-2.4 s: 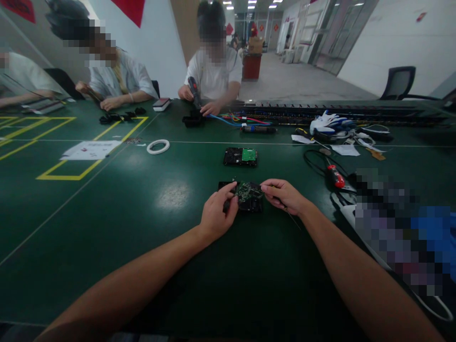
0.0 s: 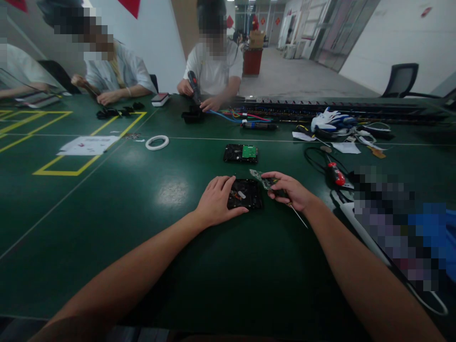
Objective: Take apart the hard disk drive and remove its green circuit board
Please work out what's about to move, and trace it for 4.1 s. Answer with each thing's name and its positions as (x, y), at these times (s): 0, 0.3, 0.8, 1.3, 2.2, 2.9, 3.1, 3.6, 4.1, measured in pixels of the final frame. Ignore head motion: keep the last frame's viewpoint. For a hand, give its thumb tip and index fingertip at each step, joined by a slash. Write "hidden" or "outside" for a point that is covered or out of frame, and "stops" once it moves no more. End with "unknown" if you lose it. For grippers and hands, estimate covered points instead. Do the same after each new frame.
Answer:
green circuit board: (261, 181) (258, 189) (260, 190) (257, 191) (254, 189) (254, 194) (255, 196) (253, 191) (254, 191)
right hand: (273, 187)/(263, 176) (268, 194)/(260, 176) (262, 190)/(263, 177) (261, 184)/(264, 181) (257, 191)/(257, 178) (258, 194)/(258, 182) (259, 190)/(261, 185) (261, 190)/(257, 182) (261, 188)/(265, 188)

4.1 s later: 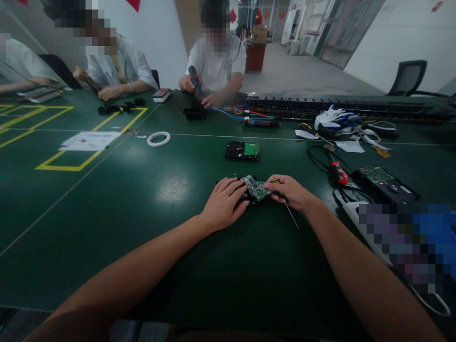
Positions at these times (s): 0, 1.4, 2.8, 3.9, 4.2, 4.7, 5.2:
green circuit board: (256, 189) (249, 195) (256, 189) (254, 193) stops
left hand: (247, 204)/(250, 187) (255, 213)/(252, 192) (251, 214)/(244, 180) (250, 210)/(245, 181) (251, 211)/(250, 191) stops
right hand: (263, 186)/(267, 186) (259, 190)/(258, 185) (264, 183)/(267, 180) (260, 187)/(259, 175) stops

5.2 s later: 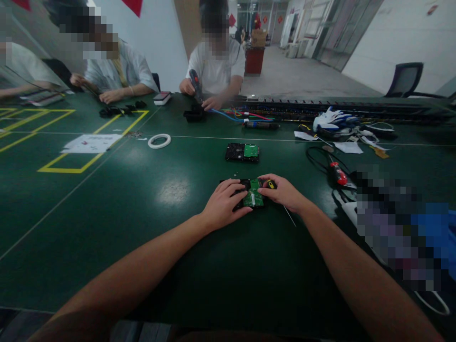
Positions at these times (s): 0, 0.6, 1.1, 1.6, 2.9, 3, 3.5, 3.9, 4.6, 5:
yellow and black screwdriver: (276, 192) (275, 192) (276, 192) (275, 192) (271, 192) (271, 192) (271, 192) (287, 183) (286, 188) (287, 187)
left hand: (249, 210)/(249, 194) (249, 209)/(249, 194) (251, 213)/(254, 201) (249, 210)/(254, 201) (233, 174)/(235, 171) (235, 176)/(238, 171) (244, 174)/(245, 173) (266, 177)/(268, 175) (257, 198)/(261, 190) (263, 216)/(267, 203)
right hand: (258, 190)/(257, 179) (258, 190)/(257, 178) (258, 190)/(257, 178) (257, 190)/(257, 179) (254, 191)/(257, 180) (252, 193)/(256, 180) (252, 194)/(255, 181) (274, 172)/(275, 171) (275, 179)/(274, 176) (276, 179)/(273, 175)

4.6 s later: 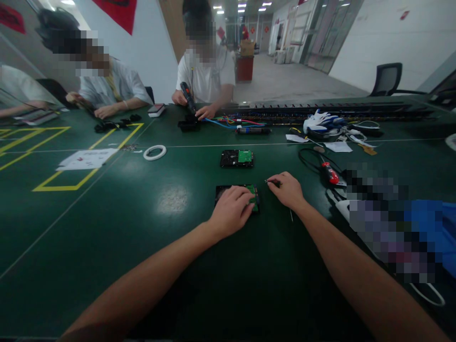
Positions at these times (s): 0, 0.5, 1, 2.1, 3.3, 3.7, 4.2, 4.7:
left hand: (252, 202)/(256, 195) (259, 220)/(263, 207) (260, 222)/(265, 205) (258, 221)/(263, 209) (258, 221)/(263, 209) (258, 221)/(263, 209) (255, 218)/(260, 206) (254, 216)/(258, 204)

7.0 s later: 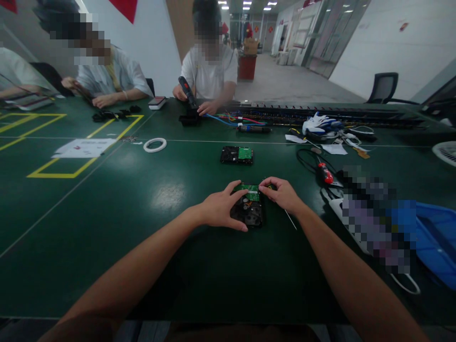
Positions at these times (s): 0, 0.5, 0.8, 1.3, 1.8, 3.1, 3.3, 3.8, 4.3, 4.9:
yellow and black screwdriver: (277, 195) (276, 195) (275, 195) (274, 195) (275, 194) (274, 196) (275, 196) (271, 202) stops
left hand: (245, 228)/(250, 190) (239, 185)/(241, 179) (239, 186)/(241, 181) stops
right hand: (260, 188)/(260, 188) (257, 188)/(257, 190) (257, 189)/(258, 190) (257, 189)/(258, 189) (259, 186)/(260, 187) (257, 189)/(257, 190) (258, 189)/(258, 191) (254, 198)/(254, 199) stops

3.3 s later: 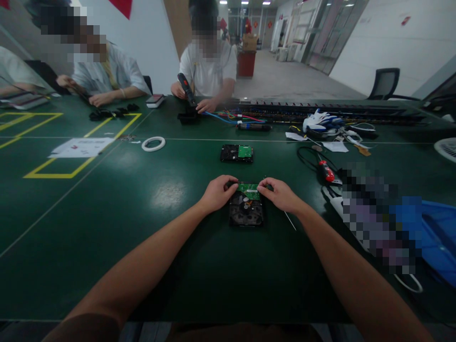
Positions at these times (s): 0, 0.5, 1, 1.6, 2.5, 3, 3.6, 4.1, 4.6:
black hard disk drive: (247, 205) (246, 206) (246, 206) (246, 206) (251, 198) (253, 199) (254, 200) (259, 203) (259, 203)
yellow and black screwdriver: (275, 195) (271, 201) (271, 201) (270, 200) (283, 178) (282, 172) (281, 176) (291, 172) (292, 172)
left hand: (237, 185)/(238, 181) (236, 186)/(238, 181) (236, 185)/(238, 182) (236, 186)/(238, 181) (230, 189)/(229, 184) (244, 204)/(244, 183) (249, 216)/(248, 188) (252, 219)/(253, 191) (252, 218)/(253, 192)
right hand: (258, 188)/(258, 190) (254, 197)/(254, 198) (254, 196)/(254, 196) (254, 196)/(255, 196) (280, 174)/(284, 162) (276, 176)/(280, 161) (276, 183)/(283, 160) (283, 180)/(300, 159) (284, 180)/(303, 159)

